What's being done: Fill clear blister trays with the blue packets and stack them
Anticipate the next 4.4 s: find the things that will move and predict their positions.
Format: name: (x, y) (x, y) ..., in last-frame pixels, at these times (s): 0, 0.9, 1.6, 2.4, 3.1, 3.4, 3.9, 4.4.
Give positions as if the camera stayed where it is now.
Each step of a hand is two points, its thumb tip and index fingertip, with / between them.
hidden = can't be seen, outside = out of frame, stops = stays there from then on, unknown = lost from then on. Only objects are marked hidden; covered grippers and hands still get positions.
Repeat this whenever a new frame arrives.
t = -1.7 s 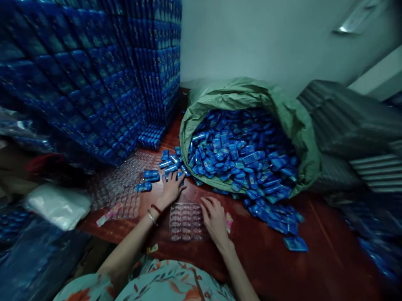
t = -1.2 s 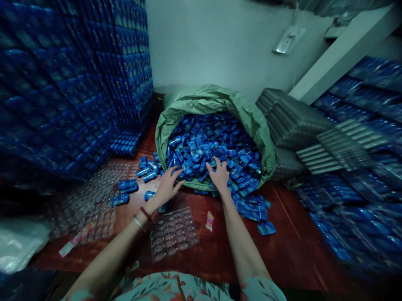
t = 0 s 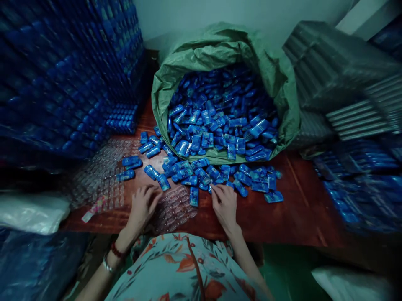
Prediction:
blue packet: (163, 181) (163, 181) (157, 186) (167, 199) stops
blue packet: hidden (205, 192) (209, 202) (188, 200) (184, 200) (183, 200) stops
blue packet: hidden hidden hidden hidden hidden hidden (182, 174) (198, 208)
left hand: (160, 196)/(160, 189) (192, 191)/(199, 183) (160, 187)/(157, 182) (161, 202)/(170, 197) (166, 207)/(177, 201) (168, 204)/(175, 193) (167, 183)/(164, 175) (160, 192)/(161, 184)
right hand: (212, 191)/(208, 185) (205, 195)/(204, 182) (223, 205)/(207, 195) (193, 202)/(190, 197) (182, 199)/(176, 197) (182, 201)/(178, 194) (188, 178)/(181, 177) (200, 209)/(200, 202)

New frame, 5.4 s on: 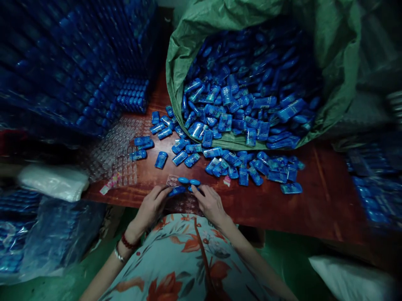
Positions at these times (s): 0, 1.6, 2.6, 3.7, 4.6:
blue packet: (178, 191) hidden (192, 182) stops
blue packet: (193, 190) hidden (202, 184) stops
blue packet: hidden (221, 176) (186, 189) (190, 187) (190, 187)
blue packet: hidden (233, 190) (200, 191) stops
blue packet: hidden hidden hidden (180, 153) (188, 195)
blue packet: hidden hidden hidden (189, 159) (201, 200)
left hand: (165, 196)/(173, 188) (215, 166)/(220, 162) (178, 193)/(186, 190) (178, 158)/(183, 149) (183, 198)/(189, 195)
right hand: (199, 194)/(190, 187) (232, 192)/(233, 184) (205, 199)/(196, 196) (193, 157)/(183, 154) (213, 208)/(199, 200)

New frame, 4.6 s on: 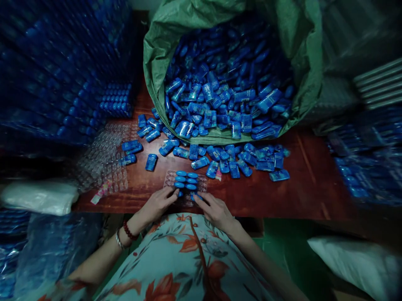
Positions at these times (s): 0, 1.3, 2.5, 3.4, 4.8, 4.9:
blue packet: (180, 194) (176, 186) stops
blue packet: (193, 197) (191, 182) stops
blue packet: (151, 162) (151, 162) (152, 156) (174, 202) (176, 197) (176, 197)
blue packet: hidden (199, 168) (210, 169) (189, 199) (190, 190) (190, 190)
blue packet: hidden hidden hidden (192, 151) (195, 148) (200, 148)
left hand: (174, 198)/(181, 194) (186, 166)/(187, 158) (156, 159)/(149, 152) (170, 204)/(177, 198) (177, 150)/(180, 149) (174, 151)/(179, 149)
right hand: (206, 204)/(192, 198) (201, 170)/(198, 161) (206, 171)/(213, 167) (199, 205)/(190, 201) (191, 150)/(196, 145) (199, 151)/(201, 147)

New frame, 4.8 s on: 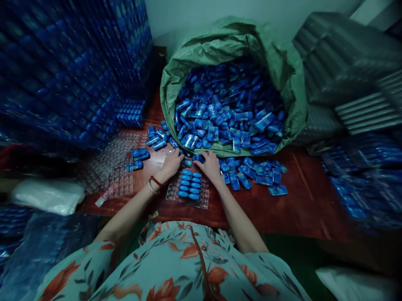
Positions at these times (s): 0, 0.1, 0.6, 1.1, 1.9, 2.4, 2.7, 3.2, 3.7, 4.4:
blue packet: (187, 161) (186, 162) (157, 182) (180, 209) (180, 199) (182, 199) stops
blue packet: (199, 158) (204, 159) (218, 204) (212, 204) (195, 202) (193, 201) stops
blue packet: hidden hidden hidden hidden hidden hidden hidden (172, 156) (172, 159) (163, 174)
blue packet: hidden hidden hidden hidden hidden hidden hidden hidden (226, 167) (211, 175)
left hand: (181, 159)/(184, 158) (178, 160)/(183, 159) (159, 185)/(156, 182) (177, 212)/(180, 206) (174, 202)/(183, 201) (179, 204)/(186, 201) (177, 203)/(184, 201) (178, 194)/(181, 188) (172, 162)/(170, 158) (162, 174)/(163, 167)
right hand: (195, 160)/(200, 156) (202, 161)/(205, 158) (217, 205)/(218, 194) (212, 204)/(214, 204) (201, 205)/(193, 200) (195, 204)/(188, 200) (197, 205)/(188, 196) (222, 183)/(219, 176) (224, 170)/(226, 166) (212, 174)/(212, 167)

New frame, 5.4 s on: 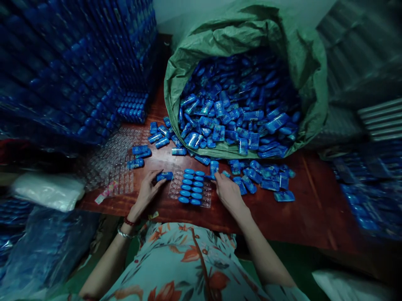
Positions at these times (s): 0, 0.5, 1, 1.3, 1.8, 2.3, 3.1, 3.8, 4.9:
blue packet: (165, 176) (163, 174) (163, 174) (162, 174) (162, 174) (162, 175) (164, 176) (176, 179) (174, 178)
blue packet: (179, 151) (179, 151) (175, 155) (172, 158) (179, 170) (176, 172) stops
blue packet: hidden hidden hidden hidden (215, 165) (214, 165) (208, 185) stops
blue packet: hidden hidden hidden hidden hidden hidden (144, 154) (144, 154) (156, 156)
left hand: (165, 179)/(164, 170) (166, 171)/(165, 165) (180, 154)/(185, 153) (173, 161)/(178, 155) (175, 174)/(180, 174) (162, 172)/(159, 166) (159, 178)/(160, 175) (173, 185)/(179, 186) (156, 155)/(157, 152)
right hand: (215, 180)/(214, 178) (216, 176)/(212, 174) (213, 176)/(210, 177) (214, 177)/(209, 176) (210, 175)/(205, 173) (215, 166)/(219, 159) (215, 192)/(209, 185) (212, 186)/(202, 181) (226, 180)/(231, 177)

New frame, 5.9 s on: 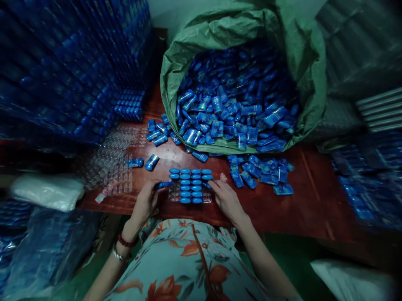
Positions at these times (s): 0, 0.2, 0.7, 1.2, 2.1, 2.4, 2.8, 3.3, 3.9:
blue packet: (163, 185) (170, 187) (170, 183) (171, 179) stops
blue packet: (151, 162) (151, 162) (151, 162) (156, 164) (169, 188) (169, 186) (170, 182) stops
blue packet: (237, 179) (237, 179) (237, 179) (229, 177) (204, 195) (203, 194) (204, 193) stops
blue packet: hidden hidden hidden hidden (159, 141) (159, 141) (159, 141) (160, 138) (164, 189)
blue packet: hidden hidden (199, 156) (199, 156) (199, 156) (199, 156) (199, 156) (199, 157) (210, 197)
left hand: (159, 188)/(160, 182) (163, 190)/(171, 184) (172, 189)/(178, 188) (156, 167)/(154, 161) (160, 194)/(172, 185) (164, 196)/(175, 191) (166, 189)/(174, 180) (161, 140)/(163, 140) (162, 191)/(167, 187)
right hand: (216, 189)/(205, 182) (216, 190)/(206, 184) (207, 190)/(201, 182) (229, 179)/(232, 172) (216, 201)/(201, 194) (211, 199)/(199, 196) (211, 197)/(201, 185) (204, 159)/(199, 154) (216, 202)/(214, 197)

